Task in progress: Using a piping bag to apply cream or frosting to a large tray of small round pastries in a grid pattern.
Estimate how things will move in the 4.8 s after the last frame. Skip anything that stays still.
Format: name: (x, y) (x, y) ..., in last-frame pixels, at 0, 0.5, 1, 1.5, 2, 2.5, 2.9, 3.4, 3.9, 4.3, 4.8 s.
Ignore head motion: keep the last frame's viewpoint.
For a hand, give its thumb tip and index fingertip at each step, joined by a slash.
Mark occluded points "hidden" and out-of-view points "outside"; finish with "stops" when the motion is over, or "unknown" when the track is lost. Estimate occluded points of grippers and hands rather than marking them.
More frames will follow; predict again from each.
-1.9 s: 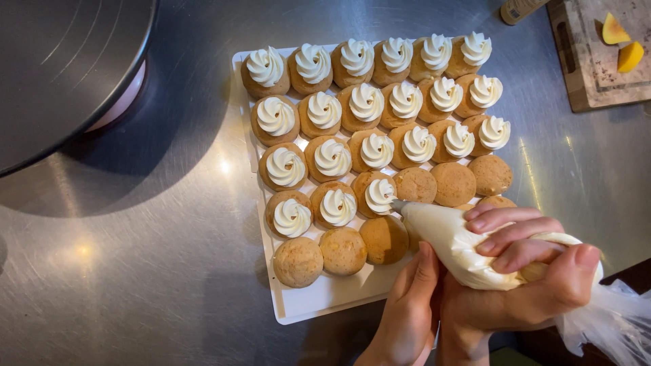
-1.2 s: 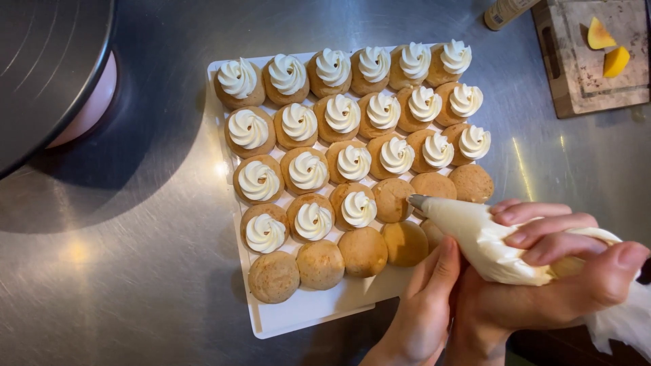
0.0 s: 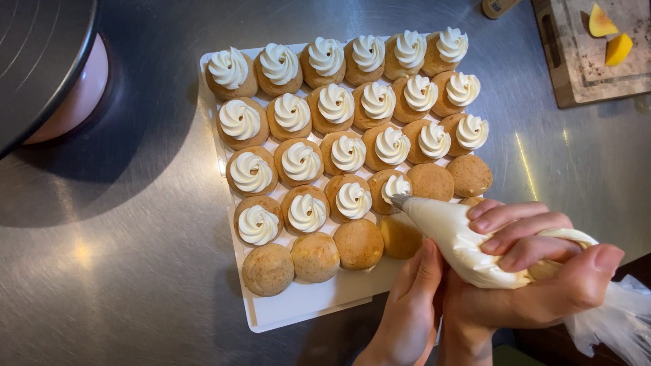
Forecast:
piping bag of white cream: (480, 247) (490, 251) (510, 229) (545, 232) (529, 219) (517, 230) (518, 239) (533, 229) (565, 228) (565, 222) (558, 219)
left hand: (429, 242)/(462, 219) (437, 244)/(474, 227) (461, 236)/(486, 214) (481, 228)/(513, 223) (474, 222)/(503, 216) (462, 232)/(490, 218) (464, 242)/(490, 228) (478, 231)/(507, 221) (513, 226)/(540, 228) (508, 224)/(532, 238) (501, 222)/(527, 225)
right hand: (604, 257)/(511, 276) (617, 261)/(522, 277) outside/(566, 257) outside/(587, 260) outside/(567, 247) outside/(554, 261) outside/(554, 269) outside/(573, 257) outside/(616, 258) outside/(603, 254) outside/(597, 251)

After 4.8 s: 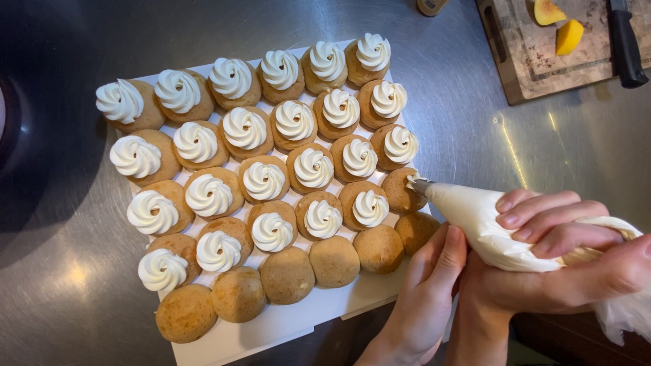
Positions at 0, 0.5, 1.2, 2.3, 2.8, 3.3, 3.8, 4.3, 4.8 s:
piping bag of white cream: (503, 232) (500, 244) (520, 238) (283, 358) (261, 356) outside outside (319, 350) (331, 340)
left hand: (456, 231)/(485, 232) (452, 244)/(485, 238) (470, 237)/(498, 243) (291, 312)/(326, 293) (278, 313)/(321, 289) (279, 332)/(320, 314) (296, 327)/(336, 312) (285, 348)/(331, 295) (328, 308)/(370, 287)
right hand: (647, 250)/(546, 264) (650, 266)/(543, 277) outside/(561, 272) outside outside outside outside outside outside

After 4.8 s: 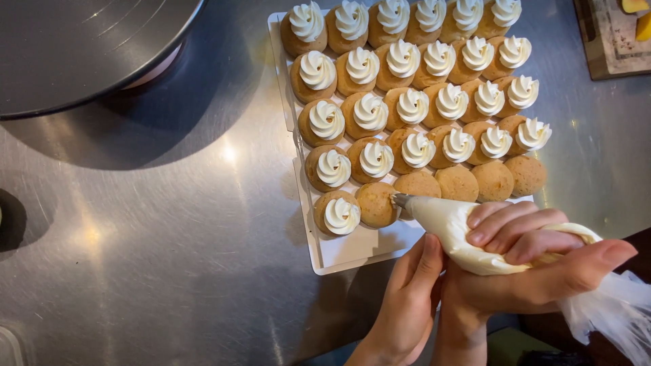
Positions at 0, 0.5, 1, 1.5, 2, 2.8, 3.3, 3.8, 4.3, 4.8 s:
piping bag of white cream: (478, 239) (465, 247) (470, 260) (494, 235) (514, 234) (506, 241) (518, 246) (539, 218) (556, 221) (548, 222)
left hand: (431, 239)/(463, 227) (419, 247)/(452, 237) (426, 256)/(459, 244) (445, 239)/(467, 215) (464, 236)/(496, 227) (449, 242)/(481, 233) (459, 247)/(491, 236) (495, 229)/(504, 206) (499, 224)/(528, 219) (485, 229)/(513, 219)
right hand: (614, 263)/(514, 268) (606, 268)/(501, 282) (606, 274)/(504, 289) (650, 268)/(542, 262) outside/(555, 261) outside/(537, 272) outside/(552, 275) outside/(595, 244) outside/(597, 248) outside/(591, 249)

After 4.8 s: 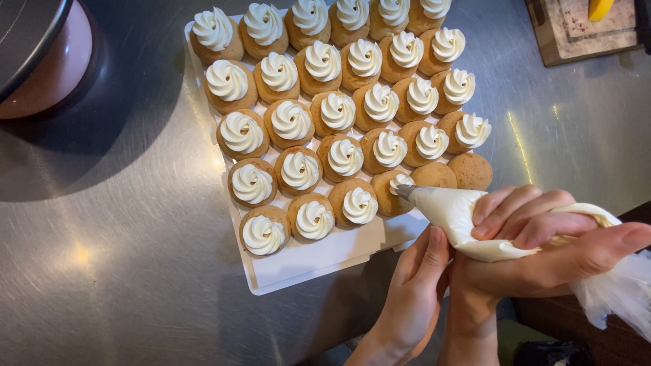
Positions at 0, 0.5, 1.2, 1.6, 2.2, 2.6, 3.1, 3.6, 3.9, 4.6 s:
piping bag of white cream: (480, 226) (480, 246) (499, 217) (535, 219) (527, 208) (521, 225) (533, 231) (553, 219) (571, 208) (559, 201)
left hand: (437, 231)/(467, 218) (435, 247)/(467, 230) (454, 228)/(479, 216) (484, 224)/(517, 217) (472, 217)/(502, 208) (467, 230)/(501, 220) (476, 236)/(511, 226) (505, 224)/(520, 206) (522, 216)/(553, 214) (500, 214)/(532, 209)
right hand: (634, 248)/(526, 251) (628, 263)/(520, 273) outside/(549, 247) outside/(584, 244) outside/(575, 231) outside/(566, 249) outside/(571, 257) outside/(619, 238) outside/(632, 216) outside/(608, 221)

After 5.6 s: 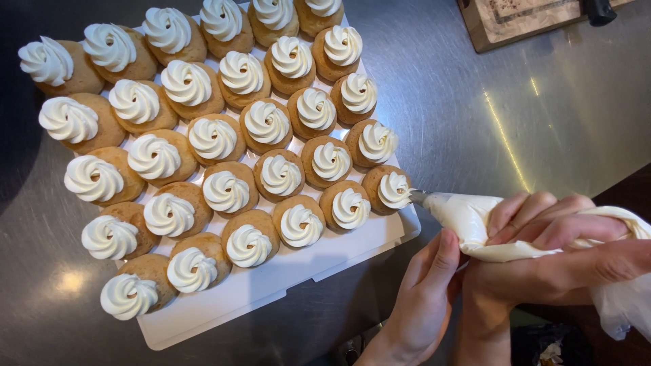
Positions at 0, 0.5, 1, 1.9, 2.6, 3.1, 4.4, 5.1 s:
piping bag of white cream: (494, 229) (522, 238) (366, 201) (50, 264) (24, 251) (157, 258) (371, 149) hidden
stainless steel fridge door: hidden hidden hidden hidden hidden (391, 198) (569, 251) (541, 205)
left hand: (449, 233)/(486, 222) (483, 284)/(478, 210) (437, 253)/(363, 169) (29, 261)/(27, 251) (82, 249)/(60, 246) (306, 273)/(288, 290) (355, 151)/(354, 144) (341, 199)/(339, 201)
right hand: (644, 263)/(547, 244) outside/(611, 235) unknown

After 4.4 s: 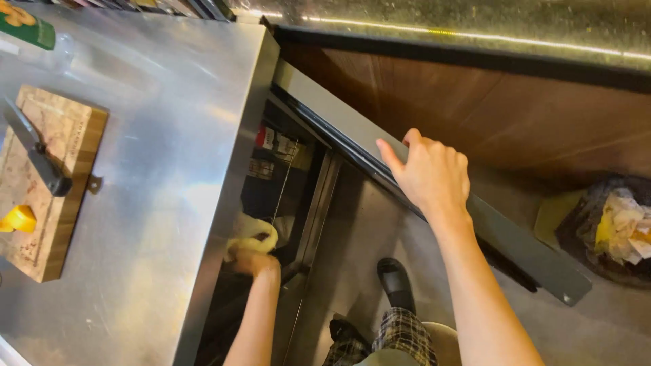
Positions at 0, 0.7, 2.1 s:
stainless steel fridge door: (422, 185) (364, 166) hidden
left hand: (233, 258)/(234, 248) (290, 273)/(293, 272) outside
right hand: (384, 143)/(413, 149) (368, 179)/(392, 167) (176, 342)/(188, 311)

